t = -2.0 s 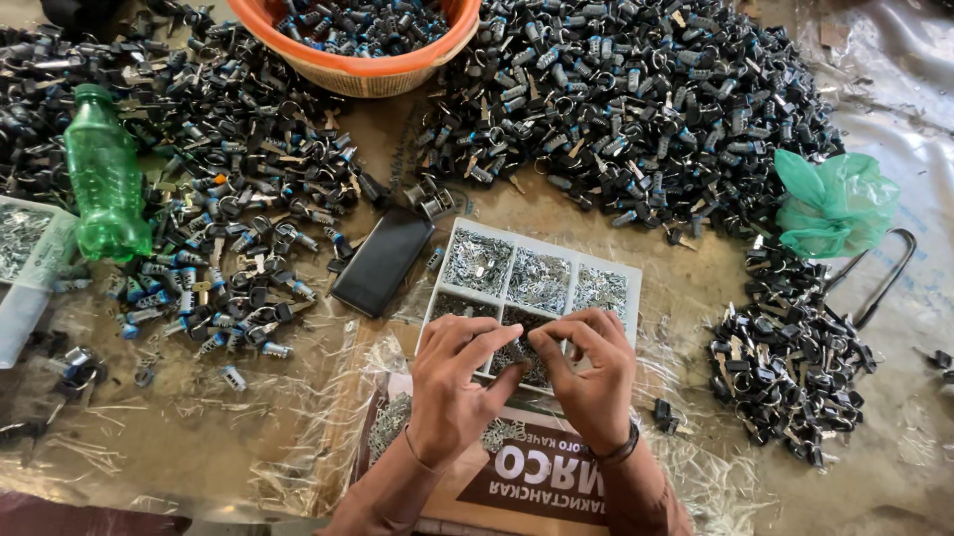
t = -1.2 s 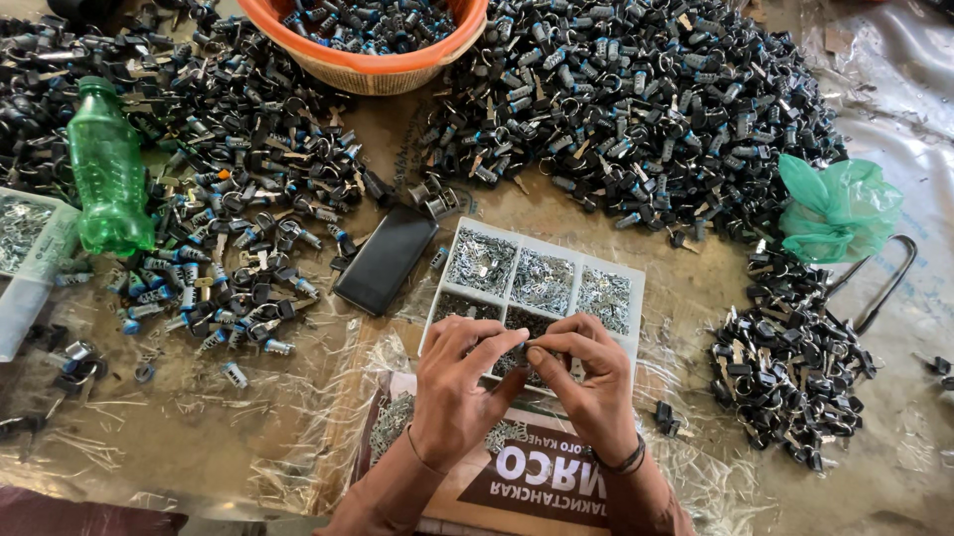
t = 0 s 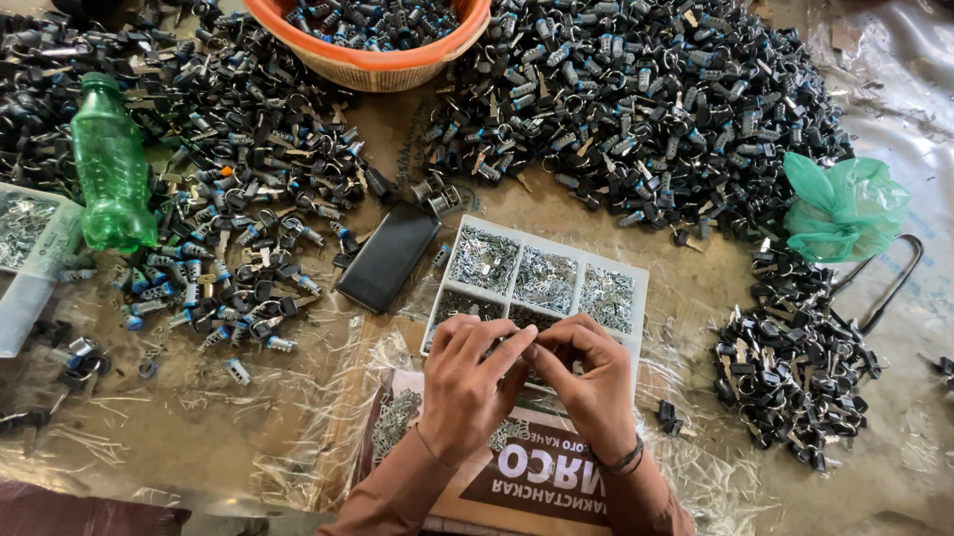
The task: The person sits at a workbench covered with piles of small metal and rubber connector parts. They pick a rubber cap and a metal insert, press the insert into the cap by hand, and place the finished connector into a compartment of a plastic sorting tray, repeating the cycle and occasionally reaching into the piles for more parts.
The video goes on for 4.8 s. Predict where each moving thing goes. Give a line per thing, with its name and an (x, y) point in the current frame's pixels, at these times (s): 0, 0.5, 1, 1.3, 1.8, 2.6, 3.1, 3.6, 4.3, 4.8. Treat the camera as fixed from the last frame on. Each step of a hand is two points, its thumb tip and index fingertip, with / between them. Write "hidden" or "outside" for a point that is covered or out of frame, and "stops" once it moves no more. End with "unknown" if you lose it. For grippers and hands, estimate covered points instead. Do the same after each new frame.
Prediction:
grey lock cylinder with blue end: hidden (483, 345) (440, 360) (413, 371) (494, 446) outside outside outside outside outside
left hand: (519, 361)/(529, 326) (492, 360)/(490, 326) (456, 354)/(459, 324) (417, 382)/(405, 343) (501, 480)/(492, 429) outside outside outside outside outside
right hand: (531, 351)/(535, 345) (509, 363)/(511, 357) (476, 355)/(480, 349) (423, 389)/(433, 363) (630, 510)/(647, 481) outside outside outside outside outside

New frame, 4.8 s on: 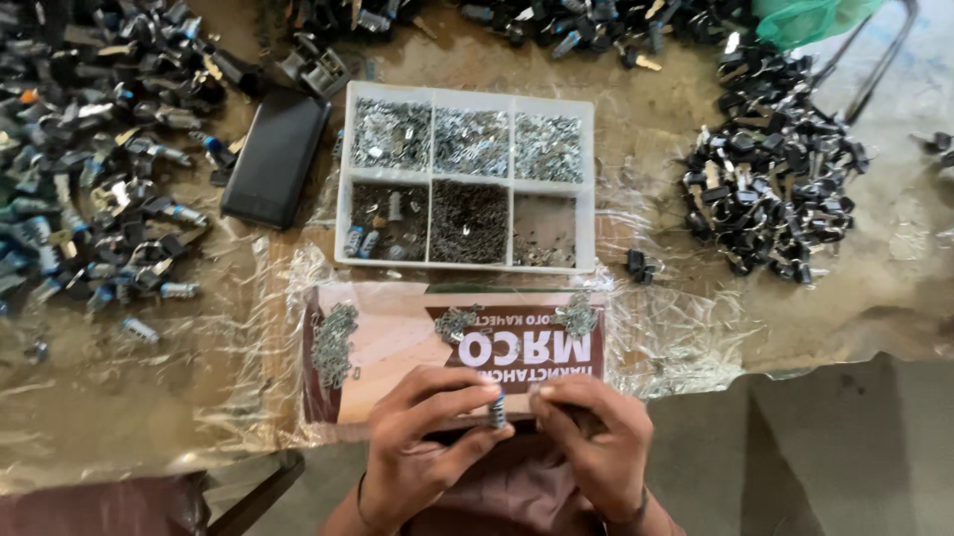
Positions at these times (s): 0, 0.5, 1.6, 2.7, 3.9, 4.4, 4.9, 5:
grey lock cylinder with blue end: (496, 409) (510, 420) (502, 411) (518, 431) (503, 422) (510, 431) (518, 430) (521, 435)
left hand: (502, 431)/(490, 391) (513, 443)/(504, 395) (506, 435)/(498, 392) (513, 451)/(517, 405) (507, 445)/(504, 399) (509, 456)/(507, 407) (512, 451)/(516, 406) (518, 453)/(519, 409)
right hand: (543, 410)/(553, 397) (524, 417)/(534, 407) (528, 396)/(568, 349) (528, 443)/(541, 431) (548, 430)/(553, 417) (528, 444)/(542, 437) (540, 438)/(545, 417) (539, 434)/(539, 411)

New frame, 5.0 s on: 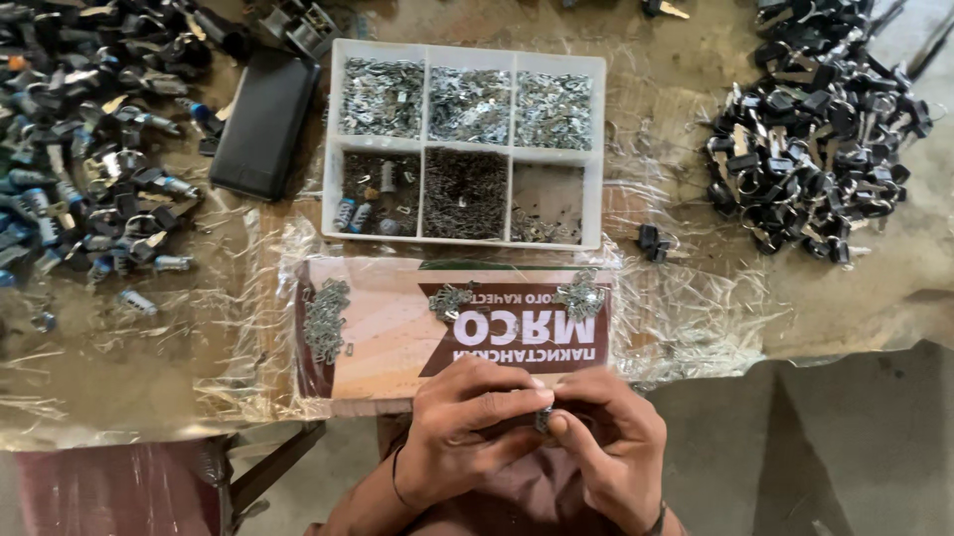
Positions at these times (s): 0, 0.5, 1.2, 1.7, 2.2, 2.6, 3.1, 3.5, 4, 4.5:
grey lock cylinder with blue end: (544, 418) (347, 406) (468, 379) (508, 389) (520, 400) (527, 396) (524, 396) (484, 375) (515, 392) (524, 391)
left hand: (540, 437)/(543, 394) (372, 424)/(327, 391) (480, 399)/(459, 362) (508, 412)/(495, 370) (522, 419)/(511, 378) (525, 414)/(521, 376) (527, 416)/(516, 378) (493, 395)/(472, 357) (519, 413)/(506, 370) (529, 411)/(512, 370)
right hand: (563, 417)/(563, 394) (403, 395)/(394, 340) (490, 378)/(476, 354) (560, 382)/(567, 382) (535, 404)/(544, 401) (542, 397)/(551, 393) (537, 385)/(534, 371) (499, 368)/(518, 301) (574, 383)/(584, 375) (561, 405)/(556, 395)

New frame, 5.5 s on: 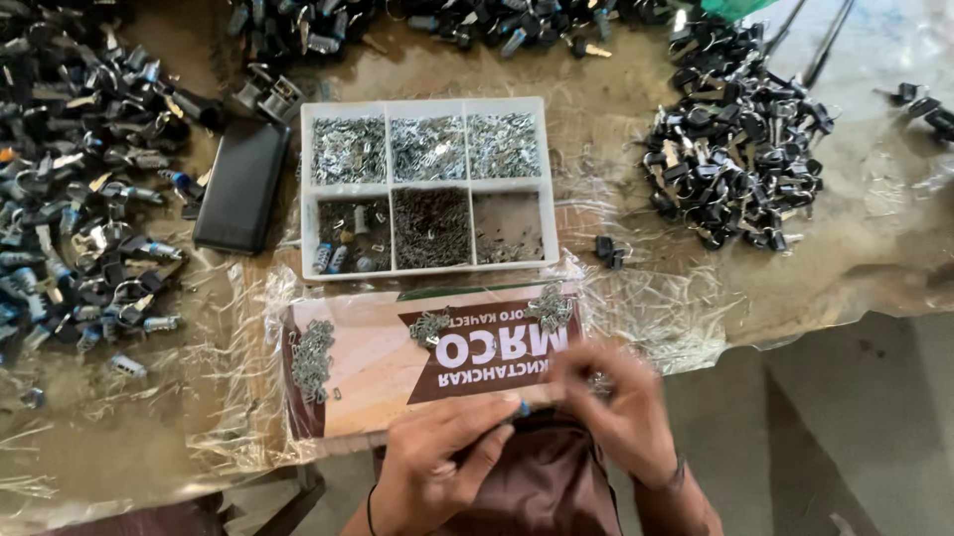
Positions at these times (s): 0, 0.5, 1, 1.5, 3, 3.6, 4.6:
grey lock cylinder with blue end: (517, 411) (489, 389) (489, 388) (492, 391) hidden hidden hidden
black-headed keys on a ring: (608, 252) (602, 320) (557, 385) (534, 390) hidden hidden hidden
left hand: (501, 430)/(509, 404) (487, 405)/(485, 377) (483, 399)/(483, 379) (476, 401)/(479, 386) (438, 370)/(373, 327) (449, 374)/(368, 311) (333, 312)/(247, 267)
right hand: (561, 379)/(558, 368) (607, 320)/(608, 303) (546, 386)/(539, 369) (530, 391)/(525, 372) (546, 294)/(550, 214) (523, 354)/(520, 319) (479, 408)/(476, 377)

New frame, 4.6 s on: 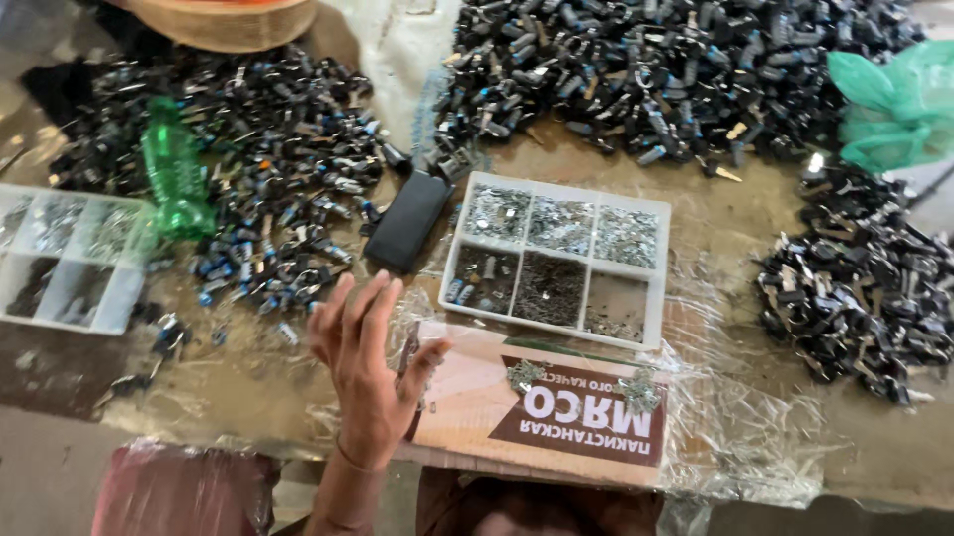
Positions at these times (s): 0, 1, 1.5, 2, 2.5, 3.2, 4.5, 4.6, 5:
orange plastic basket: (221, 18) (221, 18) (221, 18) (352, 27) (363, 32) stops
small metal jig: (452, 161) (452, 161) (452, 161) (452, 161) (463, 184) hidden (445, 166) stops
left hand: (449, 342)/(394, 285) (470, 180)/(478, 157) (411, 124)/(390, 60) (422, 111)/(421, 89) (471, 209)/(469, 161) (552, 213)/(544, 174) (473, 75)/outside (469, 83)/outside (432, 36)/(431, 26)
right hand: (539, 480)/(543, 448) (701, 454)/(695, 423) (650, 434)/(640, 417) (629, 442)/(621, 423) (619, 435)/(612, 417) (619, 423)/(613, 407) (601, 398)/(600, 380) (599, 396)/(598, 377) (622, 432)/(617, 414)

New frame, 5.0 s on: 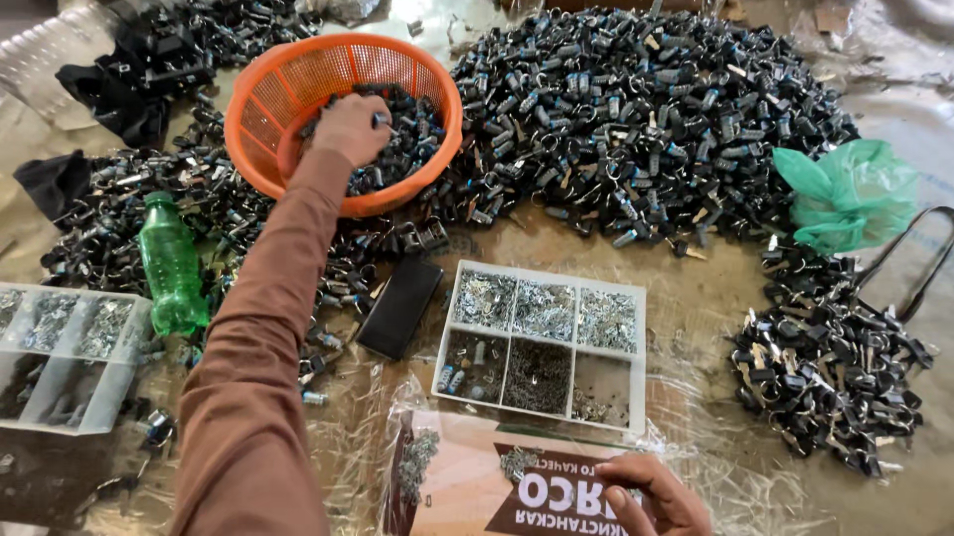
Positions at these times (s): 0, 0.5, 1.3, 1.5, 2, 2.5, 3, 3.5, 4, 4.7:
handful of grey and blue lock cylinders: (373, 122) (391, 182) (481, 350) (481, 350) (481, 350) hidden hidden hidden hidden hidden
handful of grey and blue lock cylinders: hidden hidden hidden (394, 152) (365, 118) (492, 349) (483, 354) stops
grey lock cylinder with blue end: hidden hidden hidden hidden hidden hidden hidden (377, 451) (465, 427) (575, 450)
grey lock cylinder with blue end: hidden hidden hidden hidden hidden hidden (482, 464) (420, 511) (501, 347) hidden
left hand: (410, 111)/(409, 102) (421, 181)/(419, 170) (446, 151)/(390, 48) (458, 178)/(439, 133) (401, 114)/(399, 107) (489, 372)/(506, 347) (500, 365)/(498, 349) (386, 459)/(367, 439) (474, 439)/(457, 415) (570, 478)/(563, 429)
right hand: (609, 483)/(604, 464) (613, 493)/(607, 474) (604, 489)/(601, 469) (621, 481)/(616, 463) (611, 494)/(607, 473) (598, 508)/(594, 489) (565, 485)/(564, 465) (442, 535)/(419, 495) (495, 368)/(505, 343) (590, 458)/(585, 437)

